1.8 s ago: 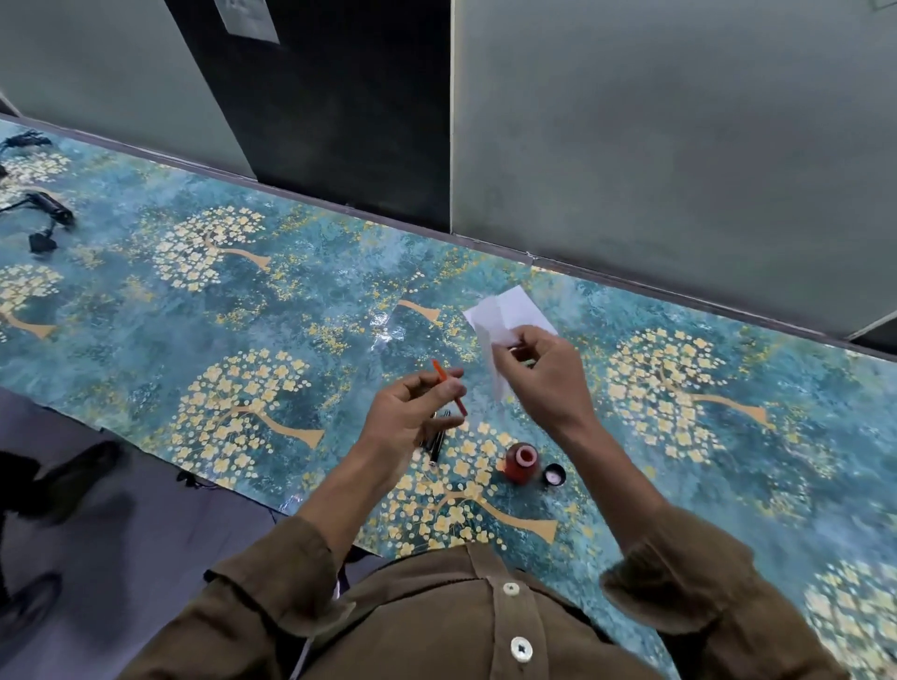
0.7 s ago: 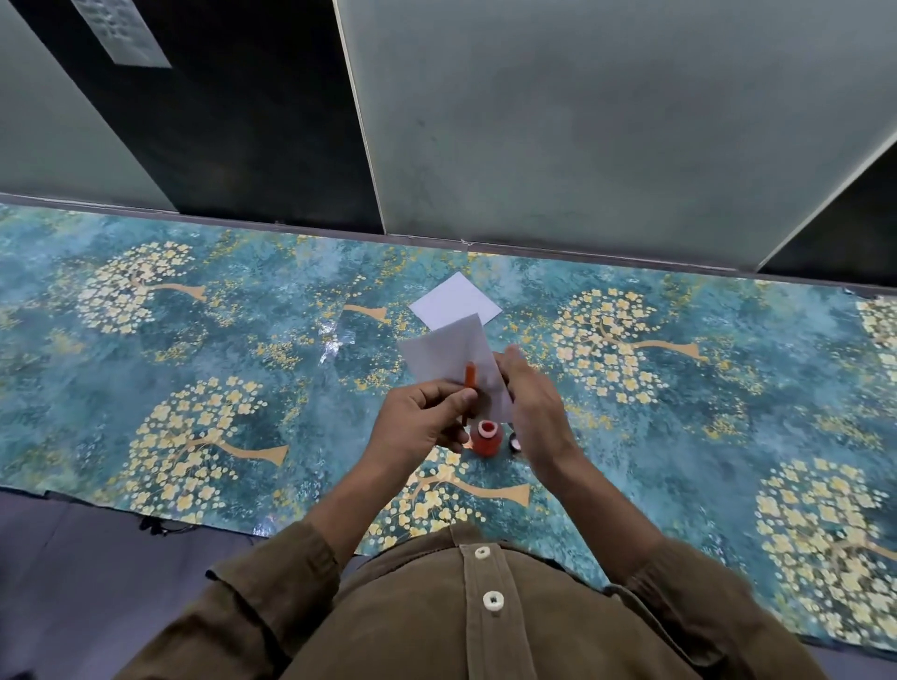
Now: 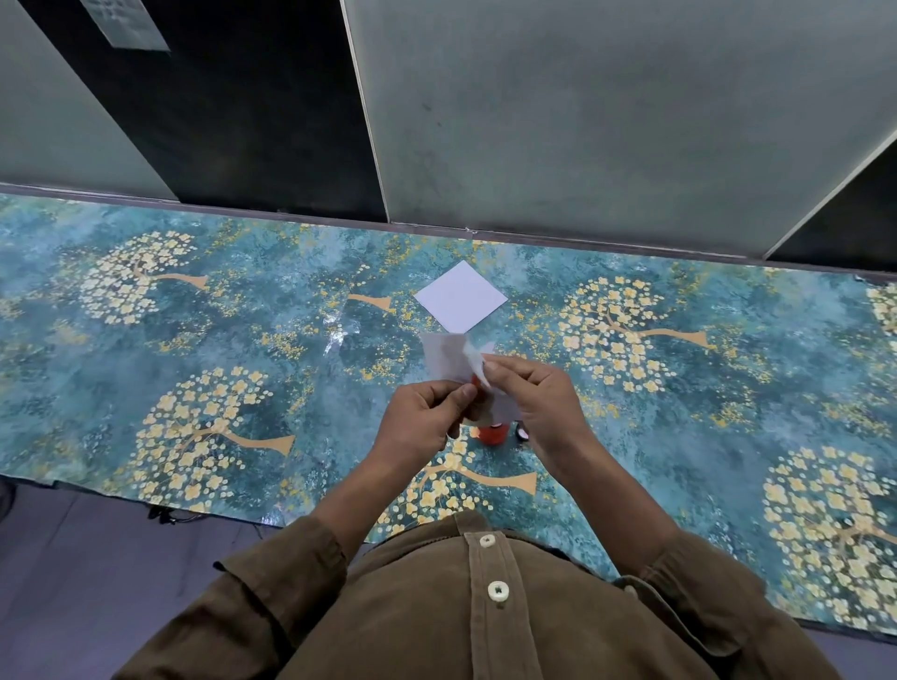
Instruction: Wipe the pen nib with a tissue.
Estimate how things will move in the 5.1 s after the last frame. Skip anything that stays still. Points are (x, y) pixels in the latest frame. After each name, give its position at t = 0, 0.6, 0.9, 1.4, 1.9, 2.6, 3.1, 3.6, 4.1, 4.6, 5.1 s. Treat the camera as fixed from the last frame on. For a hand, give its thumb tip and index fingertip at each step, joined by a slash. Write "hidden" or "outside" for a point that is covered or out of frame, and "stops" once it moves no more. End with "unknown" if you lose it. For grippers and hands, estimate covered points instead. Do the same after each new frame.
white tissue: (462, 365) (467, 369) (469, 370) (512, 382) (482, 393) (466, 403) (476, 398) (449, 424) (386, 417) (343, 372) (278, 366)
orange pen ink cartridge with nib: (474, 383) (477, 381) (479, 381) (481, 379) (480, 378) (482, 379) (480, 383) (457, 391) (434, 399) (395, 374) (398, 370)
left hand: (470, 387)/(482, 394) (476, 403)/(479, 398) (475, 400)/(488, 404) (474, 400)/(484, 400) (471, 397)/(480, 424) (467, 398)/(477, 430) (463, 402)/(486, 414) (444, 417)/(461, 417) (423, 417)/(440, 433) (383, 393)/(401, 404) (383, 388)/(394, 413)
right hand: (491, 367)/(476, 372) (489, 373)/(488, 362) (487, 375)/(486, 362) (522, 364)/(524, 363) (501, 389)/(478, 366) (482, 387)/(477, 377) (492, 377)/(485, 365) (479, 384)/(470, 380) (446, 394)/(442, 376) (440, 369)/(440, 353) (396, 377)/(394, 372)

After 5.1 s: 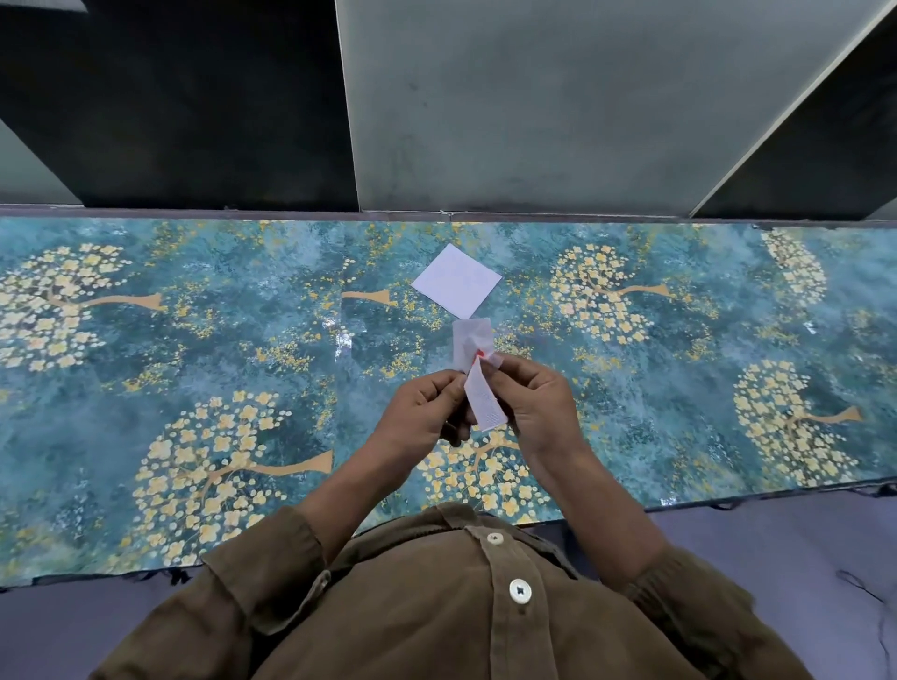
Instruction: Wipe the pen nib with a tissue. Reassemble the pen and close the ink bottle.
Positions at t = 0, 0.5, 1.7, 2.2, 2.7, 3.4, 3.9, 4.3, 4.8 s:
white tissue: (478, 370) (480, 340) (348, 377) (343, 388) stops
orange pen ink cartridge with nib: (476, 359) hidden (318, 403) (335, 394) (372, 381) (405, 363) (416, 347) (420, 352) (441, 385)
long black pen barrel: hidden hidden hidden hidden (446, 396) (458, 412) (429, 412) (441, 424) (442, 413)
left hand: (464, 379)/(483, 401) (479, 372)/(486, 380) (325, 423)/(344, 419) (337, 413)/(353, 408) (375, 404)/(383, 400) (403, 384)/(410, 379) (425, 373)/(430, 361) (429, 379)/(432, 366) (441, 401)/(446, 368)
right hand: (481, 365)/(474, 362) (495, 346)/(493, 335) (381, 428)/(350, 387) (436, 394)/(430, 389) (444, 404)/(455, 388) (470, 434)/(478, 436) (442, 409)/(441, 399) (433, 407)/(434, 400) (439, 403)/(437, 392)

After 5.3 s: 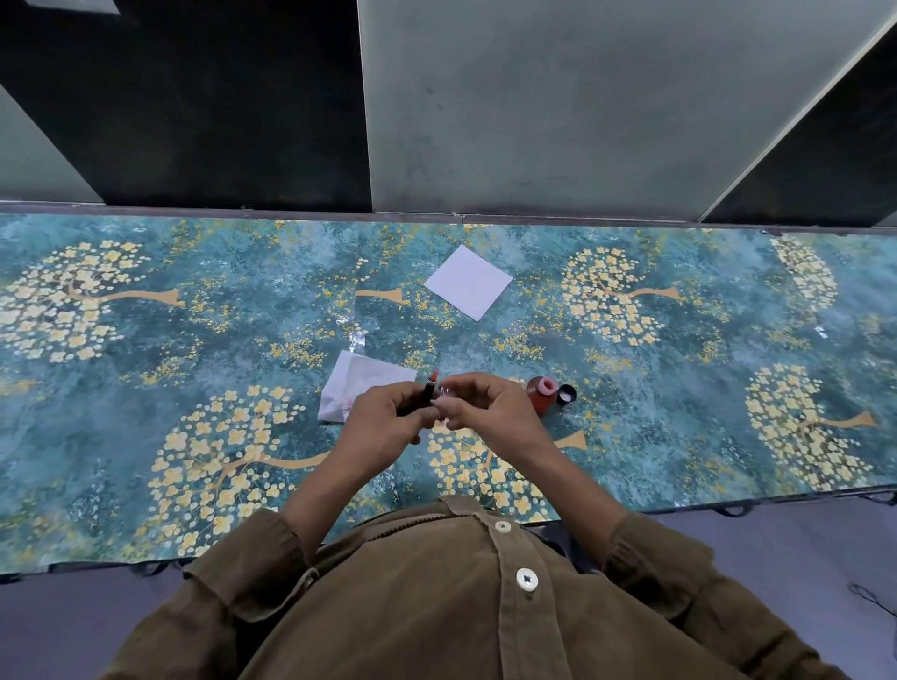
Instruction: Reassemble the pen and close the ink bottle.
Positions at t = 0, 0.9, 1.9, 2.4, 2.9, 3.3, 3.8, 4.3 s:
orange pen ink cartridge with nib: (433, 379) (417, 364) hidden hidden hidden hidden hidden hidden
long black pen barrel: (419, 400) (404, 388) (449, 418) (455, 427) (449, 441) (447, 450) (442, 442) (447, 433)
short black pen grip section: hidden (463, 393) (489, 377) (500, 394) (495, 406) (498, 409) (490, 409) (489, 398)
left hand: (435, 410)/(441, 396) (422, 392)/(427, 374) (470, 419)/(472, 396) (477, 431)/(472, 400) (471, 439)/(469, 411) (467, 445)/(463, 416) (463, 439)/(455, 413) (464, 429)/(461, 399)
right hand: (444, 402)/(443, 389) (464, 404)/(467, 389) (485, 386)/(480, 374) (494, 407)/(491, 396) (489, 420)/(482, 403) (473, 415)/(486, 416) (478, 418)/(476, 414) (470, 402)/(485, 403)

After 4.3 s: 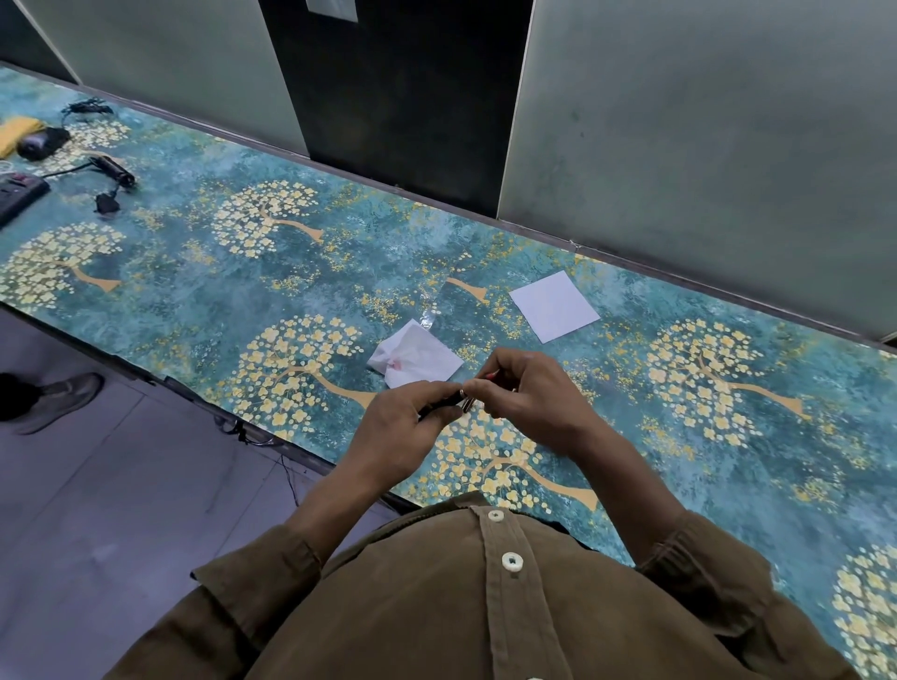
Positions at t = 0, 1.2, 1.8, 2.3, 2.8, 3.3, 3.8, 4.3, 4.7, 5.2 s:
long black pen barrel: (439, 405) (446, 396) (449, 399) (451, 398) (452, 397) (452, 399) (432, 412) (427, 415) (417, 413) (444, 425)
short black pen grip section: (479, 386) (482, 366) (482, 363) (487, 360) (488, 358) (485, 363) (445, 362) (441, 363) (432, 356) (472, 373)
black pen cap with clip: (471, 392) (471, 392) (471, 392) (471, 392) (471, 392) (471, 392) (471, 392) (471, 392) (478, 390) (506, 339)
left hand: (454, 409)/(465, 383) (466, 396)/(479, 385) (467, 398)/(477, 394) (474, 399)/(481, 392) (475, 396)/(483, 388) (474, 400)/(483, 387) (443, 390)/(447, 383) (439, 393)/(435, 390) (428, 387)/(426, 373) (461, 404)/(464, 386)
right hand: (464, 384)/(478, 392) (478, 368)/(474, 364) (478, 370)/(472, 371) (473, 368)/(485, 379) (480, 364)/(483, 363) (477, 372)/(484, 381) (503, 378)/(500, 382) (481, 393)/(489, 406) (481, 398)/(491, 394) (513, 330)/(519, 324)

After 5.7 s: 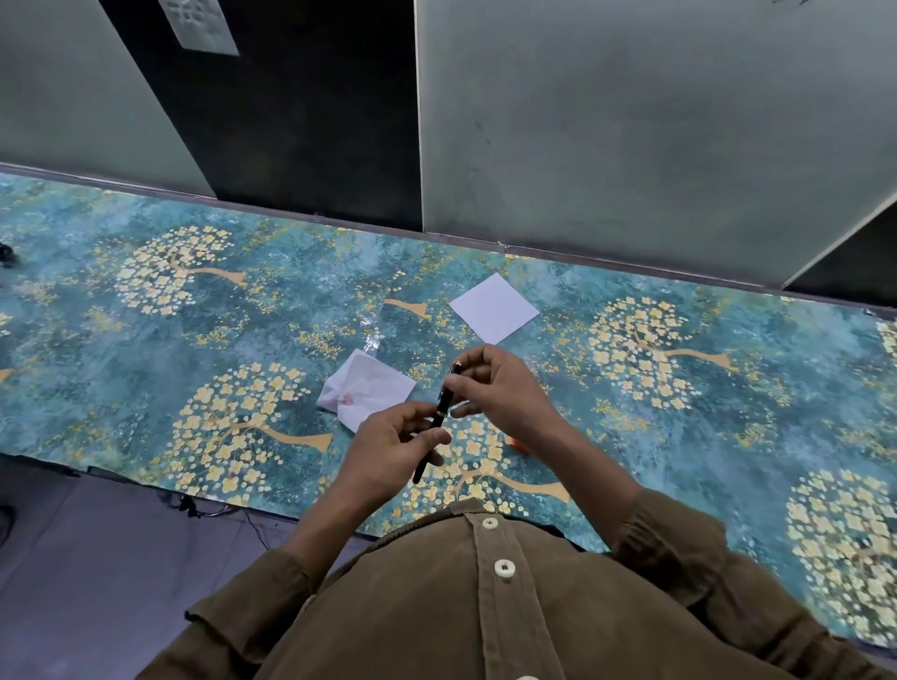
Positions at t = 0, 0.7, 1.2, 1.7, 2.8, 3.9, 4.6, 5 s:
white tissue: (364, 390) (364, 390) (364, 390) (364, 390) (505, 472) (689, 672) (714, 677) hidden
long black pen barrel: (425, 457) (441, 458) (447, 434) (446, 421) (448, 413) stops
left hand: (442, 430)/(444, 414) (454, 424)/(465, 419) (457, 409)/(449, 421) (458, 398)/(435, 412) (474, 463)/(467, 474) (626, 666)/(633, 670) (597, 653)/(613, 661) (572, 590)/(584, 598)
right hand: (449, 381)/(458, 372) (458, 382)/(467, 384) (457, 381)/(468, 393) (461, 420)/(460, 429) (520, 496)/(517, 494) outside outside (654, 638)/(642, 637)

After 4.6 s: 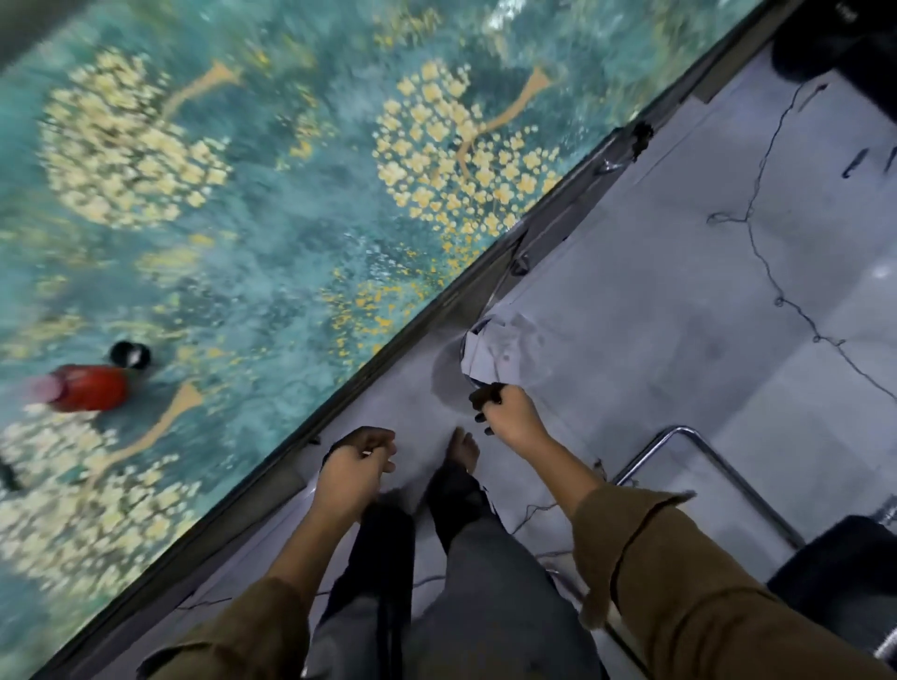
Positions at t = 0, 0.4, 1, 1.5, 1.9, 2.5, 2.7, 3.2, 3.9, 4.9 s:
round black ink bottle cap: (130, 355) (130, 355) (130, 364) (76, 374) (43, 382) (29, 385) (37, 387) (31, 389) (33, 387) (52, 382)
left hand: (381, 453)/(396, 443) (259, 476)/(273, 471) (92, 434)/(49, 410) (62, 408)/(56, 373) (53, 409)/(51, 366) (45, 413)/(57, 369) (50, 411)/(60, 373) (32, 419)/(54, 370) (46, 421)/(53, 370) (5, 424)/(42, 365)
right hand: (484, 407)/(477, 401) (375, 414)/(363, 427) (136, 384)/(98, 348) (71, 398)/(53, 387) (31, 401)/(24, 373) outside/(50, 370) (19, 411)/(6, 384) (12, 416)/(11, 379) outside/(48, 374) (32, 406)/(40, 374)

